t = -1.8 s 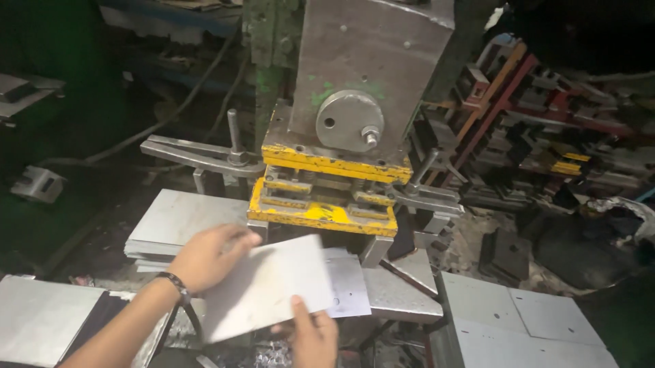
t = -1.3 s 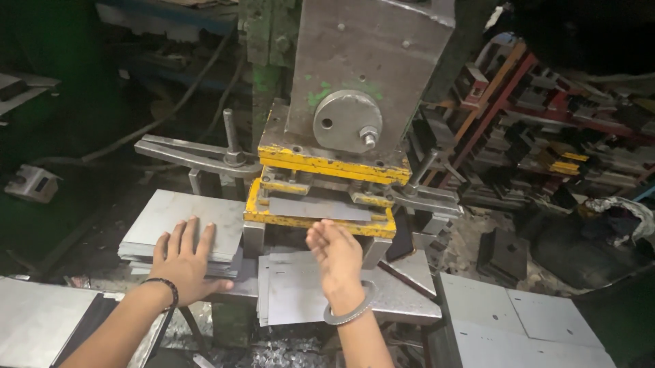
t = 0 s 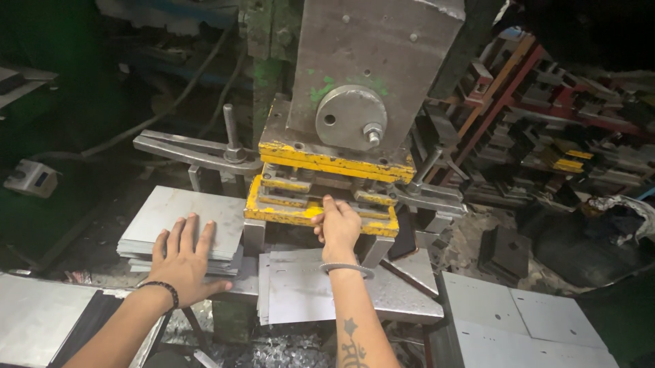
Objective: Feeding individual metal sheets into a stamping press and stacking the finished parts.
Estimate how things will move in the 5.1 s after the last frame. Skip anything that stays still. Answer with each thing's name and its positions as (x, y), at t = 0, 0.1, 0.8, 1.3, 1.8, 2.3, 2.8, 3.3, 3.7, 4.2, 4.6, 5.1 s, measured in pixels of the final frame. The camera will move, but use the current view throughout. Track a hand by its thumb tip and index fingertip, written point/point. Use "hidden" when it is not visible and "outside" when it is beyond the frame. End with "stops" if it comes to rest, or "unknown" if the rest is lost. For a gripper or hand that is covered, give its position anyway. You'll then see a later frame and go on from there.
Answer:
grey metal sheet: (320, 200) (321, 200) (317, 197) (313, 269) (300, 290) stops
grey metal sheet: (186, 220) (186, 220) (186, 220) (186, 220) (198, 224) (302, 260) (320, 211) (320, 214) (320, 203) stops
left hand: (228, 286)/(208, 222) (228, 287)/(208, 222) (227, 287)/(207, 223) (221, 277)/(211, 225) (188, 198)/(180, 196) (231, 223)/(216, 210) (220, 252)/(200, 217) stops
right hand: (327, 197)/(321, 206) (328, 197)/(321, 205) (330, 192)/(328, 195) (325, 302)/(322, 310) (308, 320)/(299, 327) (320, 279)/(326, 265) (331, 226)/(325, 227) (338, 228)/(331, 234) (330, 198)/(327, 203) (326, 198)/(321, 205) stops

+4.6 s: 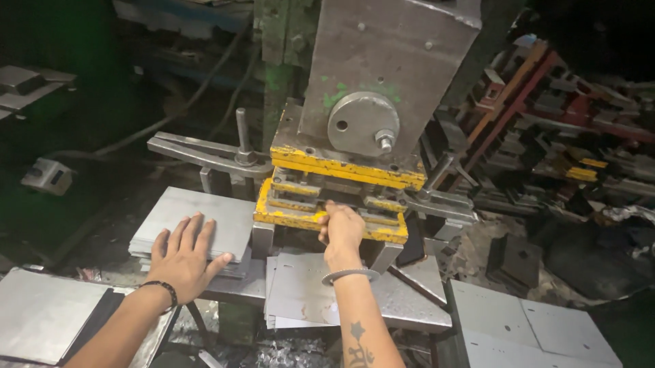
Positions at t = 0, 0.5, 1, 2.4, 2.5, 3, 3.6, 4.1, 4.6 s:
grey metal sheet: (326, 204) (328, 206) (324, 207) (313, 297) stops
grey metal sheet: (194, 222) (194, 222) (194, 222) (291, 283) (322, 257) (329, 211) (328, 204) stops
left hand: (227, 257)/(209, 221) (229, 255)/(211, 221) (228, 256)/(210, 222) (252, 229)/(239, 235) (240, 222)/(227, 218) (240, 259)/(221, 214) stops
right hand: (330, 203)/(327, 206) (333, 204)/(327, 210) (336, 212)/(334, 216) (306, 293)/(304, 288) (335, 271)/(331, 264) (332, 214)/(326, 215) (337, 203)/(330, 209) (338, 203)/(328, 208) (332, 195)/(332, 196)

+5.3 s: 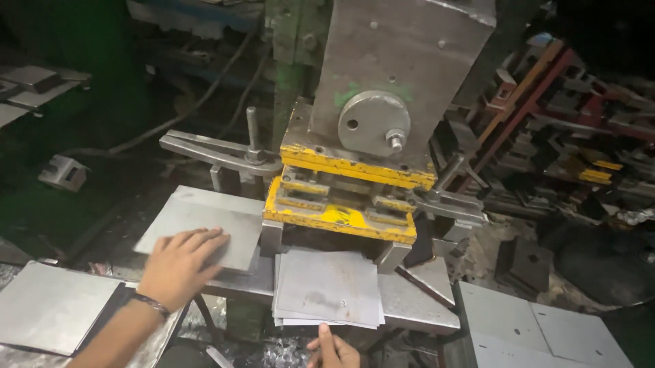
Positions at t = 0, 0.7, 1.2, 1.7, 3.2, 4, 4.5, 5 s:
grey metal sheet: (201, 228) (328, 254) (336, 212) (335, 205) (324, 289) (317, 299) stops
grey metal sheet: hidden (200, 219) (200, 219) (200, 219) (200, 219) (217, 260) (302, 258) (340, 233)
left hand: (227, 267)/(225, 226) (241, 213)/(235, 215) (241, 246)/(223, 215) (242, 247)/(223, 214) (238, 240)/(218, 208) (242, 208)/(217, 209) (239, 226)/(225, 209) (239, 252)/(221, 216)
right hand: (323, 326)/(314, 345) (345, 273)/(346, 260) (340, 220)/(332, 223) (346, 204)/(340, 206) (325, 318)/(317, 335) (285, 319)/(276, 309) (323, 290)/(317, 285) (362, 252)/(358, 253)

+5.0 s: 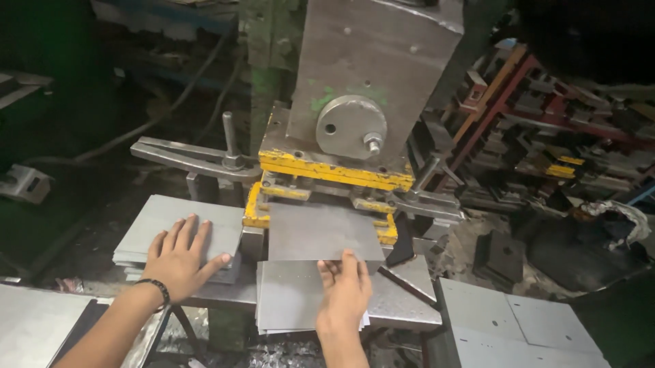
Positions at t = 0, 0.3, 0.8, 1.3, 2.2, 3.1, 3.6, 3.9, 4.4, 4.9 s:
grey metal sheet: (324, 233) (318, 218) (318, 207) (316, 206) (315, 207) (310, 292) (300, 295) stops
grey metal sheet: (180, 229) (180, 229) (180, 229) (180, 229) (180, 229) (170, 228) (254, 290) (316, 236) (313, 206) (315, 208)
left hand: (224, 257)/(203, 221) (225, 258)/(203, 222) (224, 260)/(202, 223) (224, 259)/(202, 224) (224, 259)/(201, 223) (196, 254)/(199, 225) (240, 232)/(233, 237) (214, 250)/(197, 219) stops
right hand: (347, 250)/(343, 251) (336, 231)/(330, 233) (316, 207)/(312, 207) (323, 205)/(318, 211) (325, 200)/(323, 201) (320, 324)/(311, 347) (278, 301)/(273, 291) (334, 250)/(331, 249) (323, 207)/(317, 212) (319, 208)/(316, 207)

